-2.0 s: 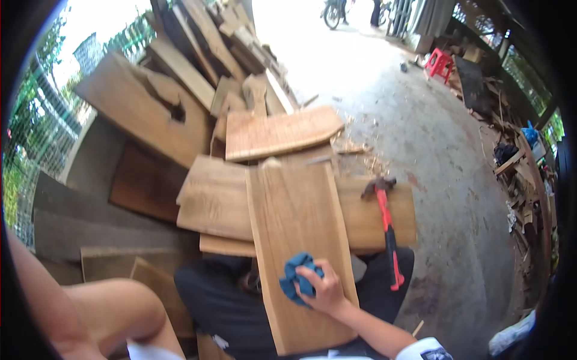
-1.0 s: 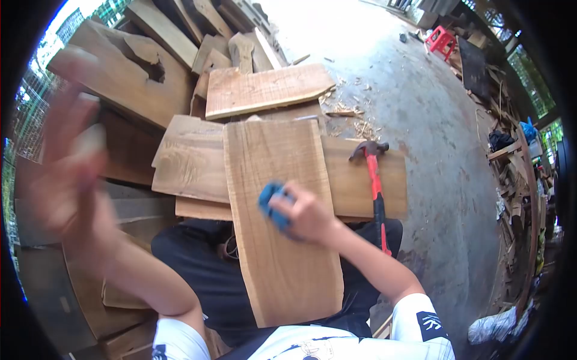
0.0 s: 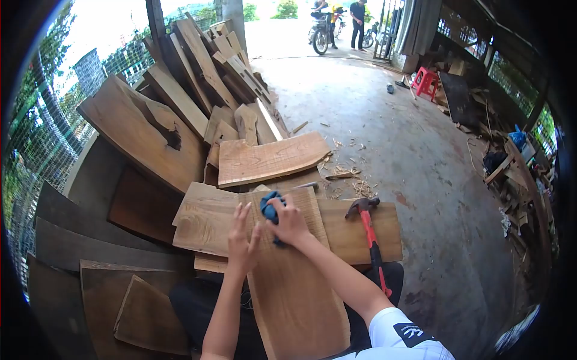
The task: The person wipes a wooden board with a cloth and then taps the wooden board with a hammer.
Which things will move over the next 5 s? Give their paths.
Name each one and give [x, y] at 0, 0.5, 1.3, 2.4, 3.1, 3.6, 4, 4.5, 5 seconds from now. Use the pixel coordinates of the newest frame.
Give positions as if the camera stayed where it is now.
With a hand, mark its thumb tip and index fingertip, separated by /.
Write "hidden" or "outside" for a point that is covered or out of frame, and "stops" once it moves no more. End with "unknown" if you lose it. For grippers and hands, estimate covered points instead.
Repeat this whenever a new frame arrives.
blue cloth: [273, 211] [290, 211] [264, 202] [302, 226] [297, 213] [298, 197] [302, 189] [299, 192] [299, 201]
left hand: [256, 225]/[247, 206] [295, 224]/[297, 204] [266, 198]/[257, 194] [303, 225]/[296, 217] [275, 197]/[270, 176] [270, 199]/[264, 189] unknown
right hand: [269, 220]/[270, 202] [302, 200]/[298, 189] [306, 191]/[311, 183] [323, 184]/[313, 187] [291, 213]/[296, 194] [292, 211]/[294, 190] [294, 203]/[296, 182] [291, 207]/[293, 187] [289, 220]/[291, 196]

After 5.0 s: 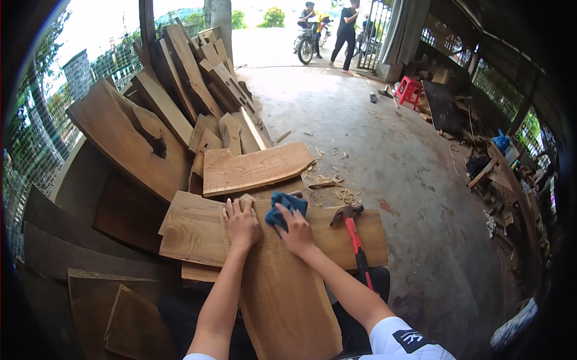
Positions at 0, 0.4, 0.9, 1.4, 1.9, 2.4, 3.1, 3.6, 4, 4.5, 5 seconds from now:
blue cloth: [285, 210] [284, 212] [282, 212] [282, 221] [282, 220] [283, 221] [282, 221] [281, 221] [287, 224] [282, 231] [272, 242]
left hand: [251, 210]/[249, 198] [251, 210]/[249, 199] [250, 210]/[248, 199] [248, 208]/[243, 196] [329, 246]/[316, 167] [318, 248]/[305, 168] unknown
right hand: [275, 229]/[277, 205] [276, 230]/[277, 207] [276, 229]/[278, 207] [275, 242]/[276, 218] [274, 239]/[280, 216] [275, 238]/[280, 217] [276, 239]/[279, 216] [275, 239]/[278, 216] [283, 242]/[283, 219] [275, 251]/[272, 228] [270, 258]/[264, 234]

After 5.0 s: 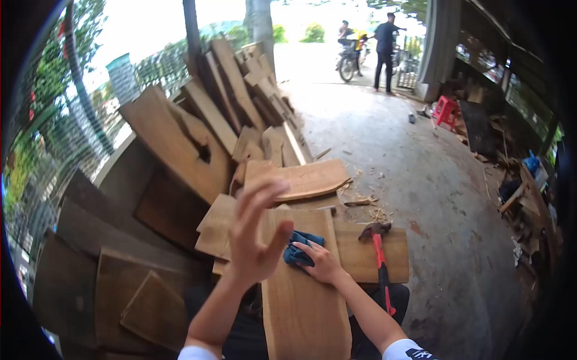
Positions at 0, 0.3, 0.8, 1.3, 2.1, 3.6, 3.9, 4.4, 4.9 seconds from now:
blue cloth: [302, 247] [293, 253] [306, 258] [295, 273] [312, 301] [294, 257] [295, 264] [288, 257] [294, 272]
left hand: [294, 233]/[282, 193] [307, 275]/[299, 249] [311, 257]/[304, 249] [298, 272]/[290, 268] [314, 303]/[306, 297] [305, 261]/[296, 258] [301, 269]/[294, 265] [298, 262]/[291, 259] [304, 277]/[296, 276]
right hand: [299, 262]/[296, 239] [295, 276]/[289, 251] [318, 223]/[321, 214] [318, 225]/[325, 212] stops

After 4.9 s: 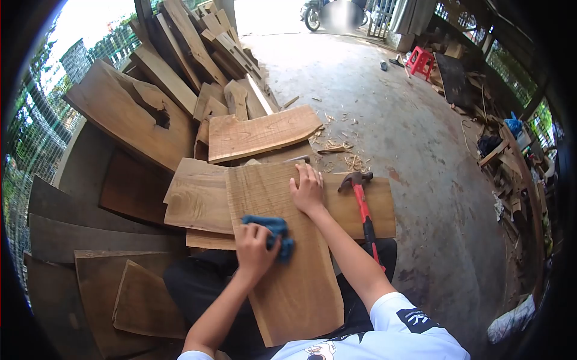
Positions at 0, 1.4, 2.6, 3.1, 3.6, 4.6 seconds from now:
blue cloth: [270, 237] [278, 259] [279, 300] [278, 309] [266, 297] [250, 286]
left hand: [283, 241]/[274, 241] [283, 264]/[276, 258] [282, 310]/[282, 299] [281, 319]/[281, 309] [275, 307]/[271, 295] [258, 291]/[252, 280]

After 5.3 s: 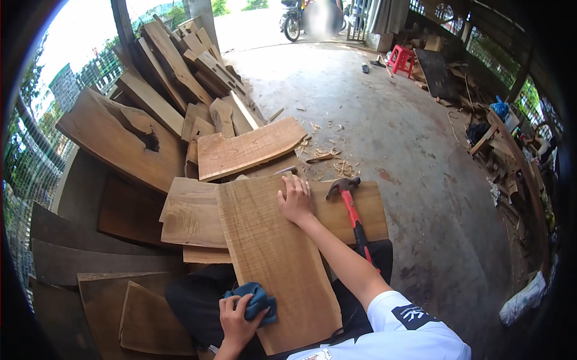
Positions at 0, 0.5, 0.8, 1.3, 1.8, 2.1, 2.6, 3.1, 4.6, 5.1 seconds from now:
blue cloth: [253, 302] [251, 304] [240, 281] [211, 264] [251, 234] [256, 284] [260, 256] [257, 287] [261, 284] [266, 266]
left hand: [262, 308]/[250, 296] [253, 310]/[253, 299] [240, 282]/[237, 271] [212, 262]/[209, 262] [230, 248]/[232, 237] [239, 204]/[230, 195] [253, 194]/[240, 180] unknown
right hand: [279, 192]/[286, 176] [279, 191]/[285, 175] [280, 189]/[284, 176] [278, 191]/[280, 179] [253, 241]/[254, 220] [266, 291]/[256, 280] [275, 268]/[265, 255] [274, 295]/[263, 283] [273, 288]/[268, 275] [274, 270]/[279, 259]

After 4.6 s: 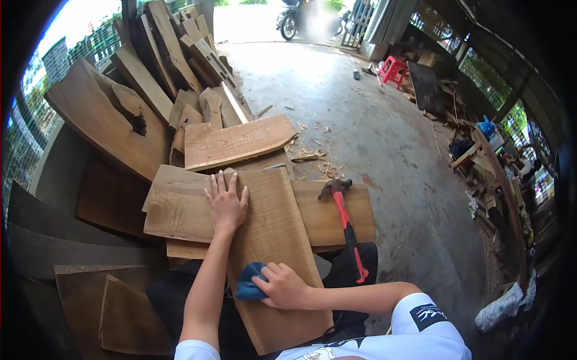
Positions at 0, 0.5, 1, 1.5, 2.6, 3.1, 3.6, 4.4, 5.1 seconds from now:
blue cloth: [252, 282] [257, 263] [262, 229] [269, 226] [252, 227] [270, 168] [254, 189] [252, 169] [260, 163]
right hand: [264, 287]/[260, 273] [266, 268]/[272, 256] [269, 241]/[275, 234] [275, 237]/[276, 224] [261, 226]/[264, 212] [269, 180]/[274, 174] [260, 198]/[265, 188] [255, 180]/[262, 173] [255, 175]/[265, 172]

